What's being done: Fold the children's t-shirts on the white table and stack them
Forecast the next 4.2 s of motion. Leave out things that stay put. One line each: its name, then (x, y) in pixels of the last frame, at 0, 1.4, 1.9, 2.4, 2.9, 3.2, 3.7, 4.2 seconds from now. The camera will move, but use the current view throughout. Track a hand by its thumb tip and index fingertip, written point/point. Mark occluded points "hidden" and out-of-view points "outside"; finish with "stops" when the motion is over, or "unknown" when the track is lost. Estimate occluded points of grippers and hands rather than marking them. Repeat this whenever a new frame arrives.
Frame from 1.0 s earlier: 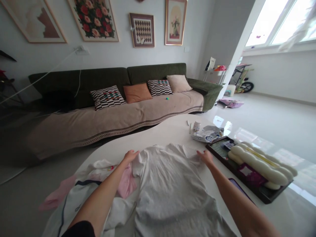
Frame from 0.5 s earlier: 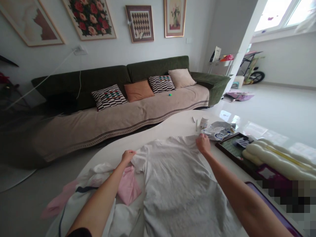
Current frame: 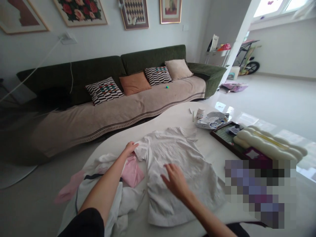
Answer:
light grey t-shirt with blue lettering: (179, 169) (182, 176) (181, 175) (176, 174) (177, 176) (176, 175) (184, 174) (183, 174)
left hand: (140, 146)/(137, 147) (152, 135)/(152, 132) (144, 141)/(145, 142) (144, 144)/(142, 144) (155, 151)/(153, 144) (156, 152)/(154, 144) (186, 132)/(180, 131) (173, 129)/(173, 128)

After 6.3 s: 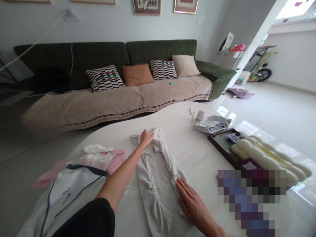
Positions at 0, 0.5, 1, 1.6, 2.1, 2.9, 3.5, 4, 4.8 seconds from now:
light grey t-shirt with blue lettering: (159, 178) (160, 178) (159, 178) (159, 181) (160, 194) (159, 222) (158, 177) (155, 178) (161, 177)
left hand: (154, 133)/(149, 130) (152, 135)/(151, 133) (170, 153)/(165, 140) (176, 168)/(171, 149) outside outside (143, 154)/(144, 159) (153, 168)/(154, 155) unknown
right hand: (181, 199)/(175, 182) (180, 200)/(175, 183) (179, 203)/(175, 185) (182, 223)/(177, 195) outside/(182, 234) outside (169, 153)/(168, 152) (155, 169)/(153, 156) (147, 212)/(145, 180)

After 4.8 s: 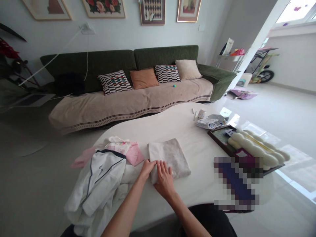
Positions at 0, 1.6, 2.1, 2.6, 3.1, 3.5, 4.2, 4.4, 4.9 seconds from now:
light grey t-shirt with blue lettering: (169, 160) (174, 164) (171, 166) (172, 164) (184, 132) (185, 130) (187, 133) stops
white number 7 t-shirt with navy trim: (100, 174) (100, 174) (100, 174) (100, 174) (100, 174) (100, 174) (100, 174) (107, 177) (95, 181)
right hand: (159, 184)/(157, 162) (184, 146)/(184, 144) (171, 162)/(171, 150) (186, 162)/(189, 159) (194, 129)/(195, 127) (183, 135)/(186, 127) (146, 163)/(145, 161) (121, 174)/(125, 167) unknown

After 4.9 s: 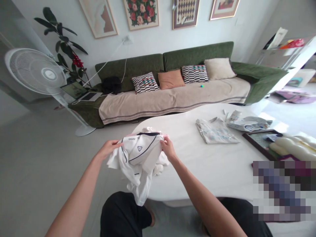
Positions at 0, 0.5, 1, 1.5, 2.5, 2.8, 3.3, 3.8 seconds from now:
white number 7 t-shirt with navy trim: (140, 157) (170, 133) (196, 167) (197, 167) (196, 134) (200, 133) (202, 136) (208, 135)
left hand: (126, 144)/(125, 144) (130, 122)/(133, 117) (178, 159)/(179, 159) (183, 155)/(178, 153) (189, 106)/(187, 104) (224, 108)/(220, 106) (201, 107)/(204, 100) (167, 106)/(162, 108)

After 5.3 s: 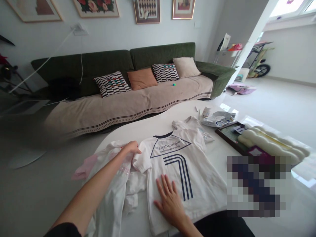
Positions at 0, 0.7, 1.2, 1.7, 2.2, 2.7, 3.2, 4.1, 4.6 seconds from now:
white number 7 t-shirt with navy trim: (179, 174) (180, 177) (186, 179) (186, 179) (184, 181) (185, 182) (184, 181) (187, 177) (189, 178)
left hand: (139, 154)/(137, 152) (132, 150)/(133, 148) (165, 140)/(165, 141) (151, 139)/(153, 134) (149, 146)/(150, 145) (149, 145)/(150, 145) (148, 145)/(149, 145) (166, 163)/(159, 150) (167, 165)/(160, 149)
right hand: (155, 202)/(156, 181) outside/(152, 220) unknown

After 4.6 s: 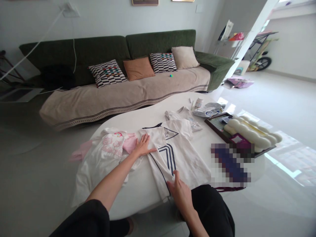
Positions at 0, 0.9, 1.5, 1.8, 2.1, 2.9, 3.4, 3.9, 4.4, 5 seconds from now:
white number 7 t-shirt with navy trim: (174, 159) (175, 158) (168, 162) (166, 161) (168, 160) (165, 161) (167, 162) (163, 163) (161, 149) (160, 146)
left hand: (156, 149)/(150, 136) (170, 143)/(168, 135) (158, 131)/(158, 131) (155, 131)/(155, 130) (155, 132)/(155, 131) (164, 135)/(164, 128) (177, 147)/(175, 136) (157, 208)/(170, 190) (150, 144)/(151, 146) (145, 137)/(146, 138)

